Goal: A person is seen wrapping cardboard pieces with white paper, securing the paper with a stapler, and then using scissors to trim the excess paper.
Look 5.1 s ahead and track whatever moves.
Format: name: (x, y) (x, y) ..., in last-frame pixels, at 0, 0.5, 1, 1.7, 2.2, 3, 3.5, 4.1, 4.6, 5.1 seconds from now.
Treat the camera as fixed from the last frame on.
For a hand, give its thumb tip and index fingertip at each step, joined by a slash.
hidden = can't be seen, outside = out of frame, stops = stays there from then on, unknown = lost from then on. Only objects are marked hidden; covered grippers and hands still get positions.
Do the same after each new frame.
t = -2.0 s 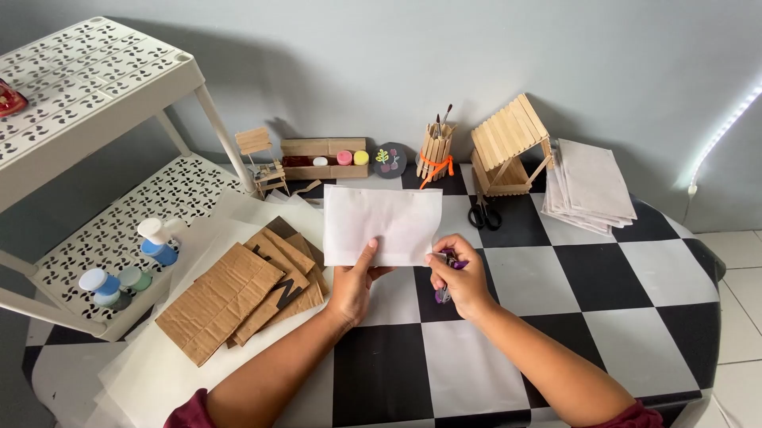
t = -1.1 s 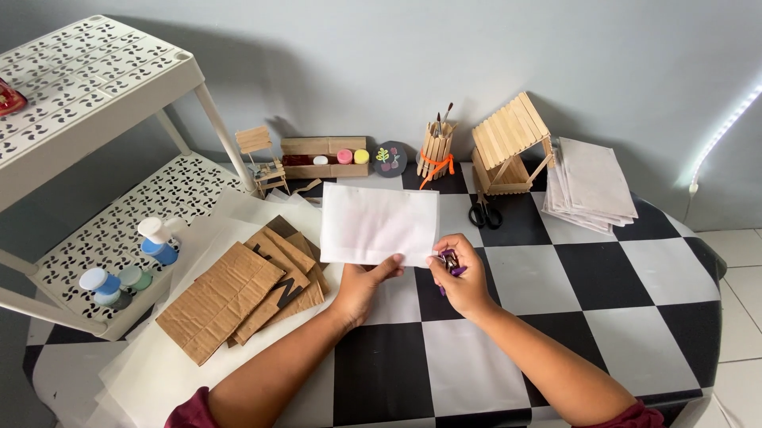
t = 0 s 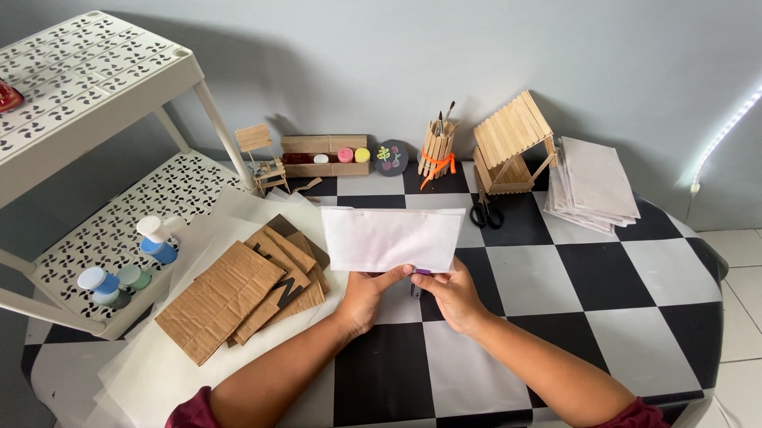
white paper-wrapped cardboard piece: (392, 239) (390, 236) (395, 226) (415, 207) (420, 216) (400, 208) (397, 214) (410, 277) (415, 285) (412, 286)
small purple stapler: (419, 281) (418, 282) (438, 283) (422, 276) (427, 281) (438, 260) (484, 252) stops
left hand: (421, 267)/(397, 240) (423, 264)/(404, 250) (402, 250)/(392, 248) (400, 249)/(396, 238) (416, 267)/(409, 254) (397, 248)/(388, 238) (404, 254)/(390, 239) (389, 251)/(385, 249) (383, 250)/(385, 251) (391, 250)/(392, 247)
right hand: (410, 275)/(420, 241) (410, 273)/(415, 253) (433, 249)/(434, 250) (414, 271)/(416, 248) (415, 266)/(415, 267) (429, 268)/(430, 244) (435, 248)/(438, 223) (430, 248)/(427, 242) (437, 247)/(438, 246) (427, 261)/(426, 248)

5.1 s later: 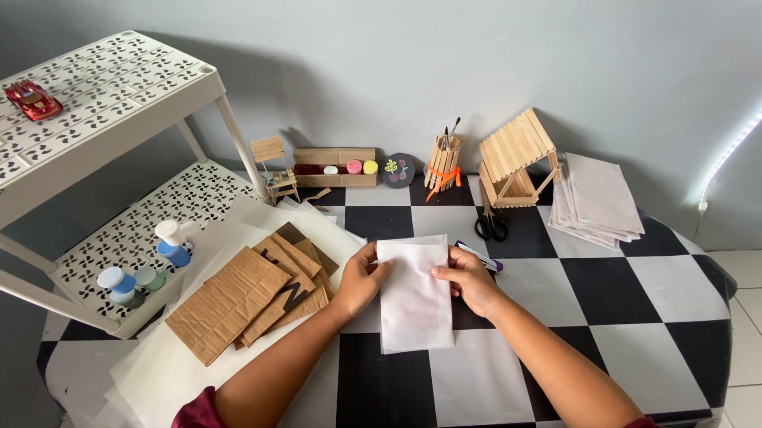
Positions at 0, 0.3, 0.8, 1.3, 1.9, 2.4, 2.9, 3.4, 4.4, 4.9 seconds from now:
white paper-wrapped cardboard piece: (416, 295) (402, 306) (404, 302) (404, 301) (409, 310) (402, 309) (411, 353) (406, 356) (396, 362) (401, 368)
small purple stapler: (480, 257) (480, 257) (480, 257) (480, 257) (480, 257) (480, 257) (480, 257) (480, 257) (422, 301) (421, 304)
left hand: (395, 259)/(396, 256) (421, 276)/(403, 266) (407, 265)/(400, 260) (400, 263)/(396, 255) (396, 273)/(406, 263) (386, 273)/(404, 265) (409, 297)/(406, 299) (411, 292)/(407, 293) (411, 302)/(411, 299) (420, 311)/(420, 307)
right hand: (430, 271)/(430, 258) (418, 279)/(422, 275) (429, 267)/(427, 263) (432, 263)/(434, 258) (437, 268)/(433, 260) (432, 270)/(429, 259) (415, 295)/(415, 260) (411, 308)/(419, 260) (426, 311)/(414, 308) (418, 318)/(414, 316)

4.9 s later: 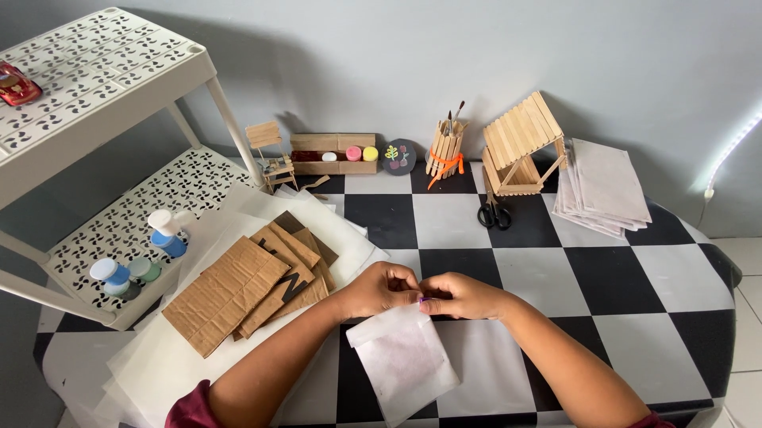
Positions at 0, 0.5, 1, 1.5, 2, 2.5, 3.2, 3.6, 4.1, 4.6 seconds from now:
white paper-wrapped cardboard piece: (402, 359) (398, 355) (403, 335) (411, 222) (408, 211) (407, 219) (407, 224) (408, 224) (412, 222) (407, 214)
small purple stapler: (425, 298) (426, 298) (437, 283) (493, 239) (453, 263) (446, 272) (448, 281) (450, 279) (450, 280) (435, 284)
left hand: (422, 302)/(422, 298) (420, 268)/(414, 293) (410, 280)/(411, 283) (387, 241)/(377, 224) (393, 250)/(391, 230) (416, 260)/(405, 241) (388, 236)/(394, 238) (373, 233)/(395, 251) (414, 266)/(412, 264) (409, 259)/(407, 258)
right hand: (419, 309)/(416, 306) (414, 306)/(420, 309) (422, 280)/(418, 279) (474, 226)/(476, 219) (429, 256)/(436, 263) (422, 265)/(431, 273) (422, 264)/(426, 276) (424, 263)/(429, 274) (425, 263)/(430, 273) (417, 271)/(413, 266)

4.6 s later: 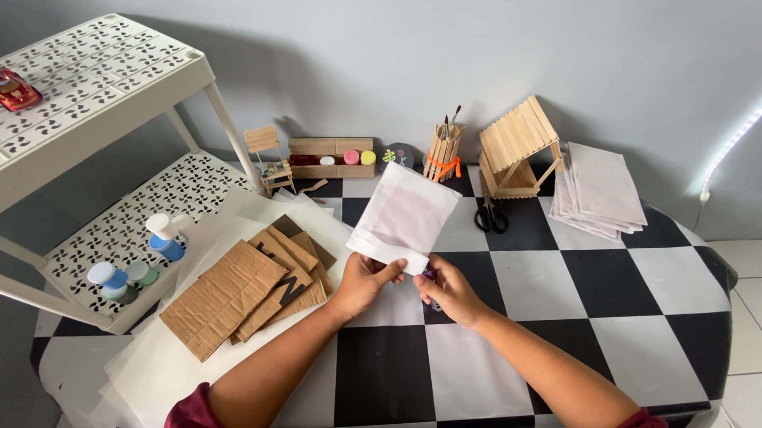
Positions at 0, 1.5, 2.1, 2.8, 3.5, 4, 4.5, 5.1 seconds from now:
white paper-wrapped cardboard piece: (404, 218) (414, 227) (408, 222) (396, 231) (403, 239) (407, 240) stops
small purple stapler: (432, 287) (445, 286) (463, 268) (451, 272) (449, 280) (453, 263) (458, 258) (468, 271)
left hand: (407, 262)/(404, 261) (401, 261)/(400, 255) (374, 236)/(380, 231) (392, 250)/(388, 240) (406, 275)/(403, 252) (395, 267)/(406, 249) (411, 266)/(402, 246) (400, 265)/(394, 247)
right hand: (414, 274)/(410, 269) (427, 269)/(418, 267) (442, 257)/(442, 252) (446, 259)/(428, 253) (432, 262)/(432, 265) (434, 257)/(436, 256) (437, 252)/(440, 250) (446, 247)/(446, 242)

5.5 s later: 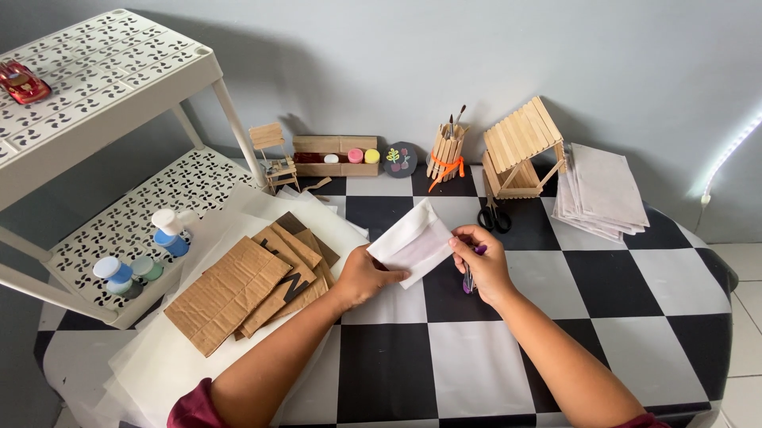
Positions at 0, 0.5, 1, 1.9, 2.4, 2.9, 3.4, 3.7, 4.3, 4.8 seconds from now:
white paper-wrapped cardboard piece: (413, 244) (398, 222) (409, 230) (413, 237) (401, 233) (399, 239) (398, 239) (395, 238) (404, 234) (411, 231)
small purple stapler: (472, 269) (433, 281) (434, 285) (428, 287) (462, 255) (464, 258) (459, 265) (458, 266) (461, 267) (447, 290)
left hand: (404, 278)/(392, 256) (407, 257)/(385, 234) (418, 266)/(401, 241) (420, 254)/(399, 244) (398, 245)/(393, 243) (403, 248)/(401, 243) (398, 249)/(397, 239) (393, 248)/(393, 240) (397, 243)/(398, 239) (400, 248)/(392, 236)
right hand: (451, 241)/(451, 234) (419, 286)/(424, 254) (418, 277)/(417, 273) (413, 287)/(418, 291) (439, 254)/(446, 229) (441, 250)/(441, 252) (436, 258)/(440, 253) (435, 259)/(439, 257) (440, 252)/(444, 254) (425, 266)/(426, 249)

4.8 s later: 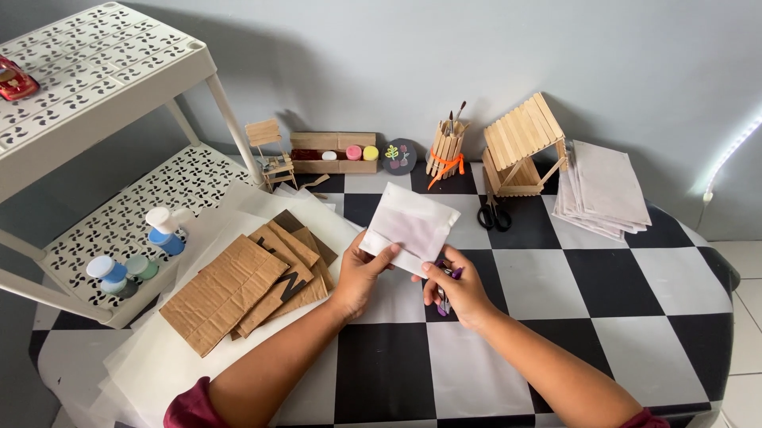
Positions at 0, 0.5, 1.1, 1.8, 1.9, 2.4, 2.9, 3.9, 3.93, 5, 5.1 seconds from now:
white paper-wrapped cardboard piece: (410, 229) (400, 215) (420, 230) (426, 235) (423, 232) (404, 226) (414, 242) (418, 233) stops
small purple stapler: (446, 289) (435, 285) (434, 284) (435, 285) (432, 283) (445, 266) (461, 275) (452, 282) (452, 282) (441, 286) (437, 286)
left hand: (399, 247)/(391, 235) (397, 246)/(385, 235) (411, 263)/(401, 251) (418, 266)/(408, 255) (412, 266)/(405, 255) (381, 240)/(384, 229) (389, 240)/(392, 228) (425, 268)/(416, 256) (424, 266)/(415, 255) (422, 272)/(413, 260) (426, 273)/(417, 261)
right hand: (424, 265)/(425, 248) (415, 281)/(419, 262) (413, 279)/(422, 273) (410, 285)/(419, 292) (407, 289)/(416, 289) (420, 270)/(431, 251) (437, 257)/(434, 250) (429, 261)/(431, 267) (428, 261)/(430, 267) (423, 263)/(422, 270) (423, 267)/(417, 269)

